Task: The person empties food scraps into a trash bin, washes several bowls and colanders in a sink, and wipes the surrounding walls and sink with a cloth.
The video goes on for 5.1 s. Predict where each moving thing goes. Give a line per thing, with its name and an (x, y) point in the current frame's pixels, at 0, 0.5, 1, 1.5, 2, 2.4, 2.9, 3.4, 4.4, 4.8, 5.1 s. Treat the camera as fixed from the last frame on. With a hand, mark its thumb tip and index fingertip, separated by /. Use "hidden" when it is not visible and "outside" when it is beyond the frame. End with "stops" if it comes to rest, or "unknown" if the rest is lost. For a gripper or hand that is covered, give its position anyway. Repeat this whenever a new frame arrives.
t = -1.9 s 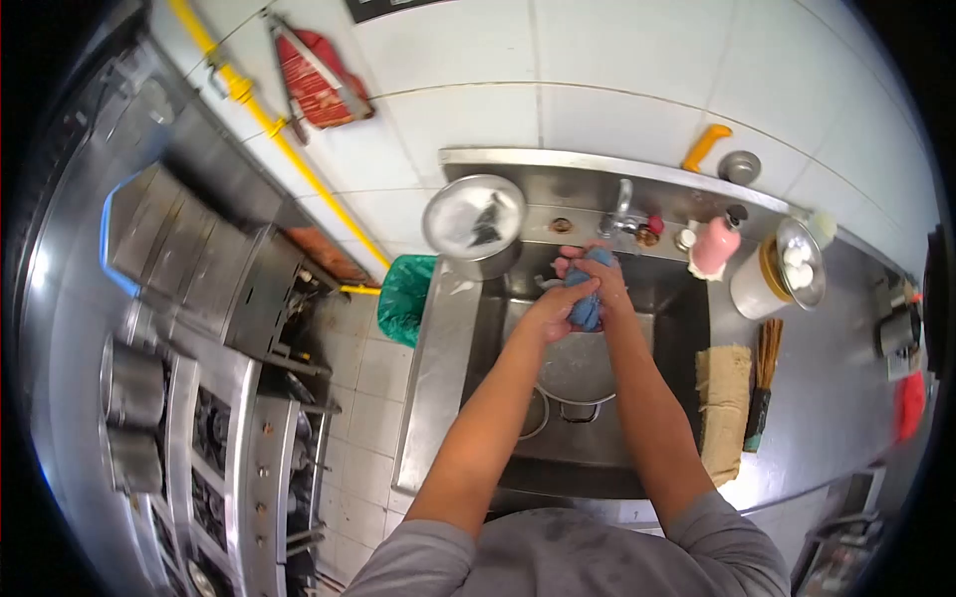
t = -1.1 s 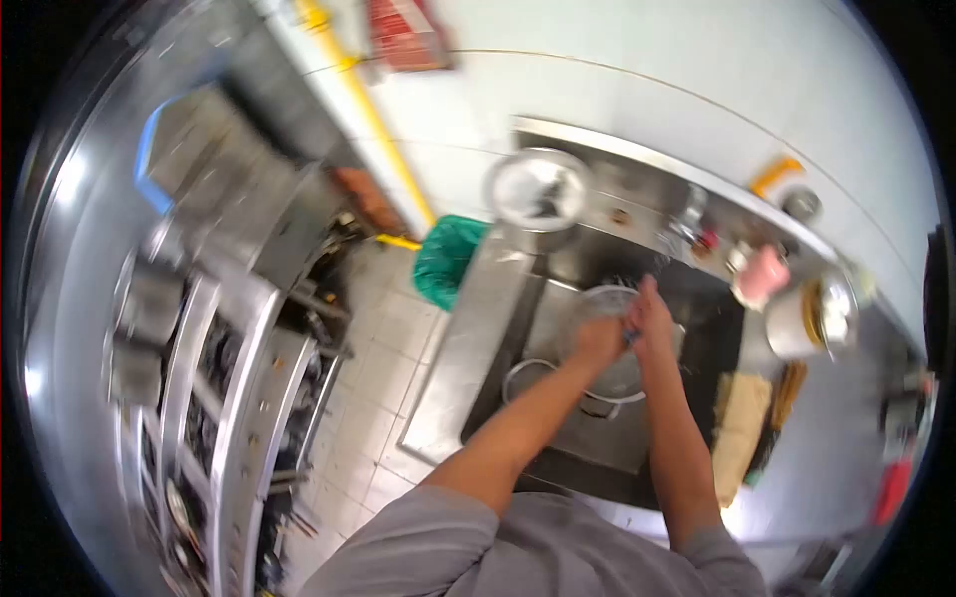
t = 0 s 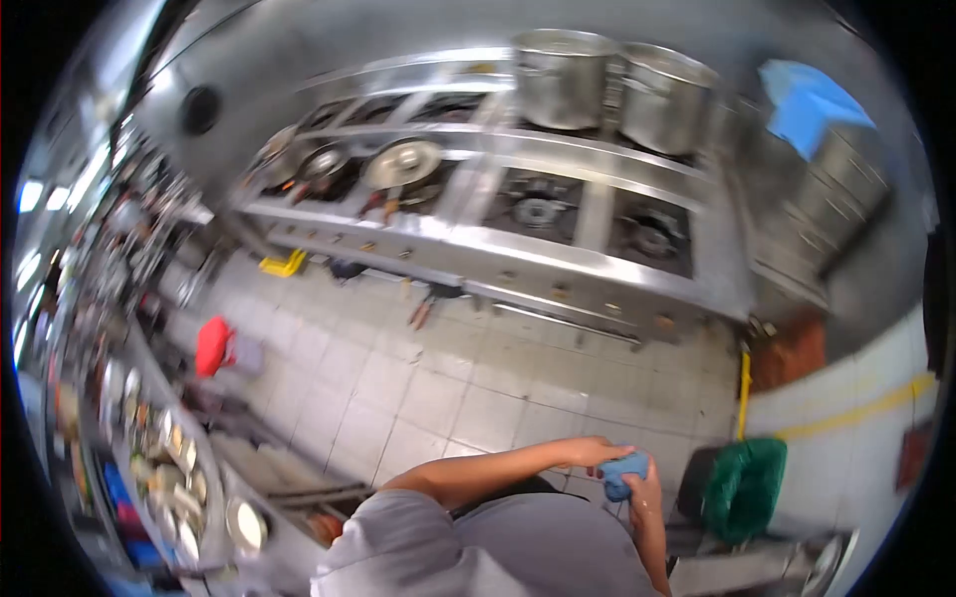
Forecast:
blue cleaning cloth: (623, 475) (646, 335) (669, 298) (683, 273) (713, 259) (727, 265) (726, 279) (569, 259) (453, 206) hidden hidden
left hand: (631, 443)/(614, 465) (511, 382)/(515, 391) (529, 482)/(530, 495) (521, 451)/(518, 464) (531, 432)/(526, 444) (528, 425)/(524, 433) (520, 400)/(517, 408) (471, 437)/(474, 444) (441, 485)/(460, 483) (324, 584)/(330, 576) outside
right hand: (624, 476)/(634, 445) (643, 328)/(632, 325) (675, 277)/(674, 272) (683, 272)/(684, 255) (719, 241)/(720, 232) (719, 283)/(722, 266) (733, 289)/(732, 277) (579, 277)/(570, 266) (454, 230)/(454, 216) (397, 322)/(394, 323) (314, 434)/(312, 435)

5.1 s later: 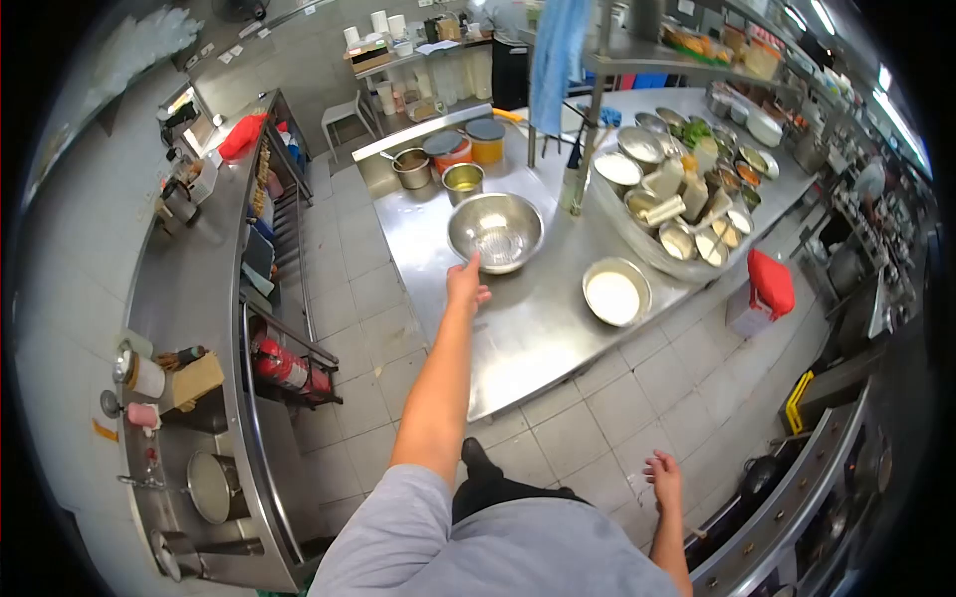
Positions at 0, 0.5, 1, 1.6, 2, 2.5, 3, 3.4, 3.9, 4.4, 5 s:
perforated steel colander: (496, 231) (472, 280) (330, 362) outside outside outside outside outside outside (247, 503) (228, 490)
steel mixing bowl: hidden hidden (428, 328) (189, 497) outside outside outside outside (184, 476) (212, 483) (180, 462)
yellow food scraps: hidden hidden (422, 338) (181, 495) hidden hidden hidden hidden hidden hidden hidden
left hand: (479, 248)/(467, 260) (425, 294)/(420, 288) (327, 393)/(328, 374) outside outside outside (487, 591)/(492, 584) outside outside (240, 516)/(234, 508) (228, 501)/(220, 490)
right hand: (656, 457)/(657, 448) (548, 333)/(543, 330) (465, 340)/(462, 345) (200, 484)/(202, 483) outside outside outside outside (186, 455)/(168, 449) (220, 463)/(222, 467) (177, 450)/(176, 451)

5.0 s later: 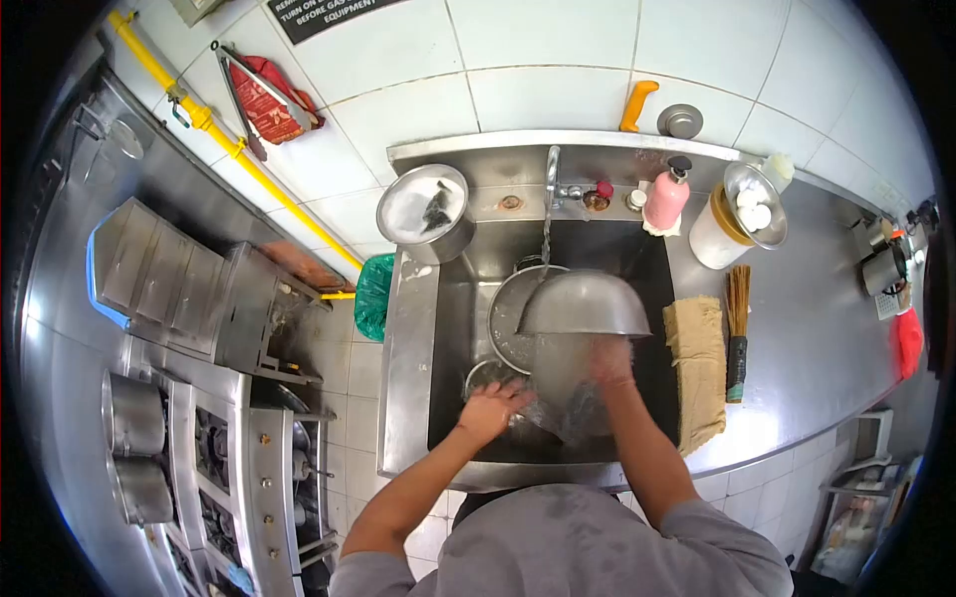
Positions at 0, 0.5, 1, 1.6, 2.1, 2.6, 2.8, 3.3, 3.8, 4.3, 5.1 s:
perforated steel colander: (526, 415) (526, 317) (537, 313) stops
steel mixing bowl: (584, 306) (598, 273) (540, 317) (512, 288) (555, 288) (543, 322) (555, 309) (561, 322) (542, 295) (543, 288) (577, 303)
blue-grey scouring sponge: (438, 207) (438, 207) (438, 207) (425, 189) (539, 304) (556, 318) (511, 316) (513, 283) (539, 248) (536, 278) (531, 309)
left hand: (511, 406)/(530, 390) (496, 320)/(492, 314) (512, 326)/(503, 331) (494, 313)/(485, 297) (520, 311)/(516, 294) (502, 332)/(502, 311) (511, 325)/(514, 301) (506, 310)/(515, 285) (504, 321)/(493, 286) (529, 325)/(525, 311) (540, 335)/(548, 331)
right hand: (604, 314)/(603, 300) (640, 302)/(637, 296) (486, 219)/(482, 198) (426, 189)/(424, 168) (530, 327)/(533, 315) (564, 333)/(546, 323) (532, 329)/(516, 308) (534, 277)/(511, 264) (554, 247)/(545, 233) (545, 291)/(540, 256) (541, 313)/(540, 291)

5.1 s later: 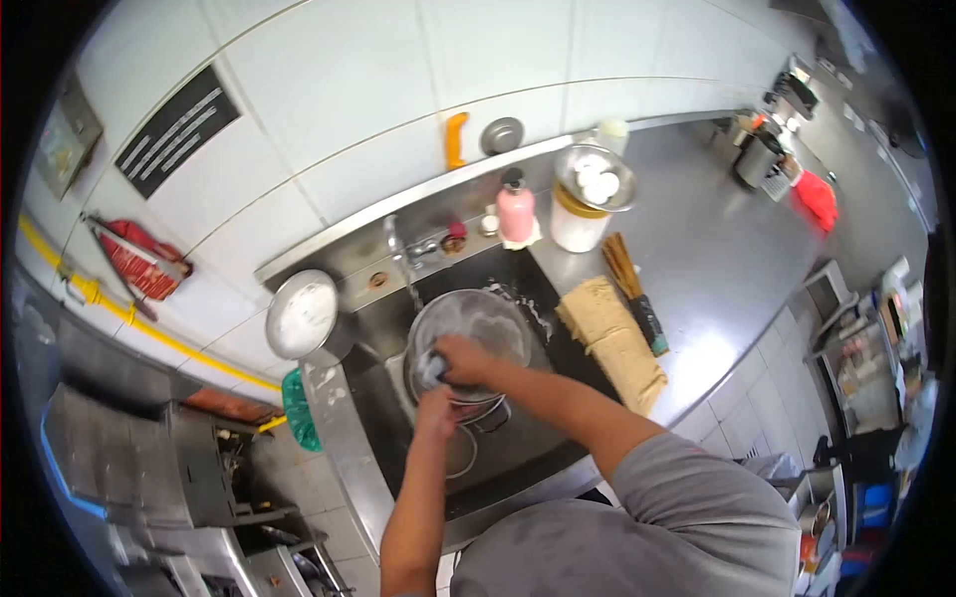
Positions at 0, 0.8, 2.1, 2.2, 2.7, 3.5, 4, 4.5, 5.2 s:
perforated steel colander: hidden hidden (453, 370) (453, 370) (465, 370) (408, 333) (432, 340) (443, 334) (439, 344)
steel mixing bowl: (471, 343) (444, 374) (535, 366) (531, 376) (556, 392) (462, 392) stops
blue-grey scouring sponge: (433, 367) (495, 333) (568, 380) (568, 385) (584, 407) (518, 311) (441, 325) (421, 361) (430, 338)
left hand: (451, 386)/(458, 379) (479, 368)/(491, 361) (447, 383)/(434, 373) (445, 377)/(423, 362) (458, 372)/(467, 374) (391, 373)/(381, 356) (416, 377)/(404, 355) (416, 373)/(411, 353) (402, 372)/(398, 349)
right hand: (443, 367)/(434, 348) (511, 330)/(502, 321) (564, 381)/(585, 363) (563, 384)/(583, 363) (588, 403)/(601, 375) (506, 314)/(518, 282) (446, 324)/(434, 310) (430, 361)/(415, 346) (439, 333)/(419, 322)

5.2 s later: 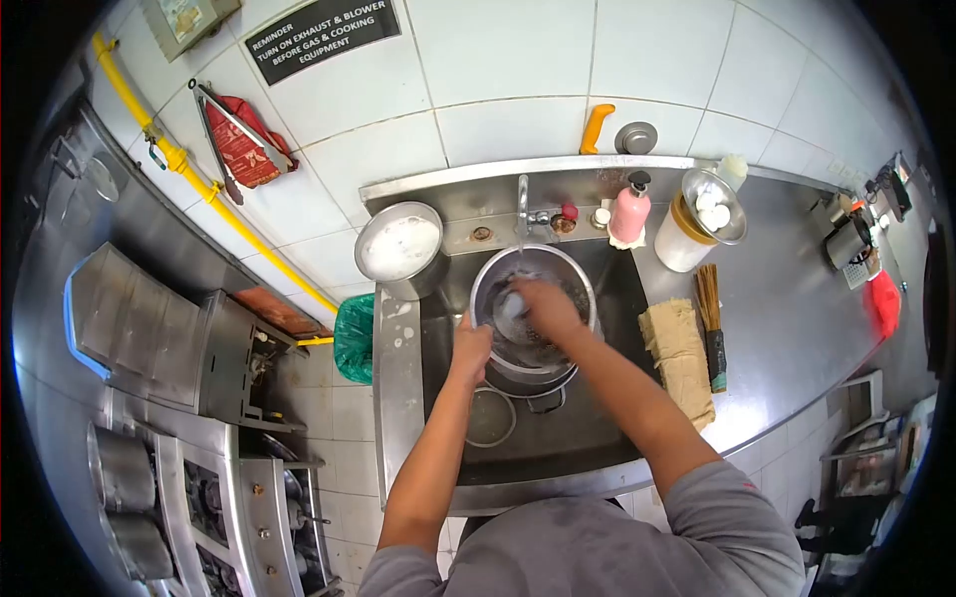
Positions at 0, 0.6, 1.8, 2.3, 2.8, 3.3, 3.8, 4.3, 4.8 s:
perforated steel colander: (533, 310) (543, 312) (503, 290) (469, 371) (477, 370) (568, 305) (641, 377) (651, 375) (626, 298)
steel mixing bowl: (531, 365) (531, 365) (531, 365) (531, 365) (531, 365) (531, 365) (532, 348) (533, 333) (509, 303)
blue-grey scouring sponge: (514, 304) (500, 321) (527, 334) (527, 321) (404, 233) (405, 241) stops
left hand: (487, 326)/(489, 303) (492, 333)/(494, 314) (489, 328)/(464, 302) (511, 355)/(517, 348) (487, 369)/(491, 365) (513, 337)/(496, 314) (538, 361)/(529, 332) (492, 324)/(487, 321) (454, 306)/(473, 282)
right hand: (532, 302)/(517, 284) (511, 323)/(502, 302) (528, 334)/(535, 328) (521, 324)/(509, 315) (389, 244)/(426, 208) (610, 310)/(607, 301) (670, 396)/(670, 383) (689, 399)/(690, 380) (670, 323)/(677, 291)

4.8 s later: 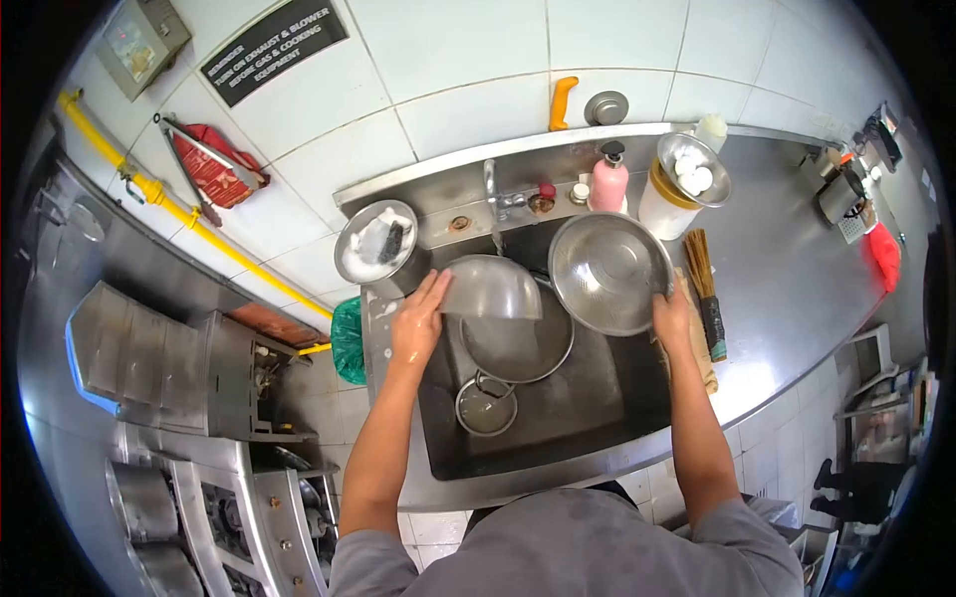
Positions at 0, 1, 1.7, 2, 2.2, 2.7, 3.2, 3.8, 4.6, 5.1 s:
perforated steel colander: (611, 273) (517, 281) (538, 263) (592, 297) (516, 376) (361, 567) outside outside hidden hidden
steel mixing bowl: (488, 291) (490, 433) (459, 394) (466, 353) (514, 378) (369, 556) outside outside outside hidden
left hand: (434, 300)/(449, 274) (439, 440)/(448, 420) (411, 431)/(408, 407) (429, 404)/(408, 385) (458, 414)/(454, 399) outside/(333, 581) outside outside unknown
right hand: (659, 294)/(663, 260) (542, 292)/(532, 286) (588, 244)/(570, 225) (625, 263)/(624, 256) (549, 318)/(546, 315) (383, 534)/(361, 517) outside outside unknown

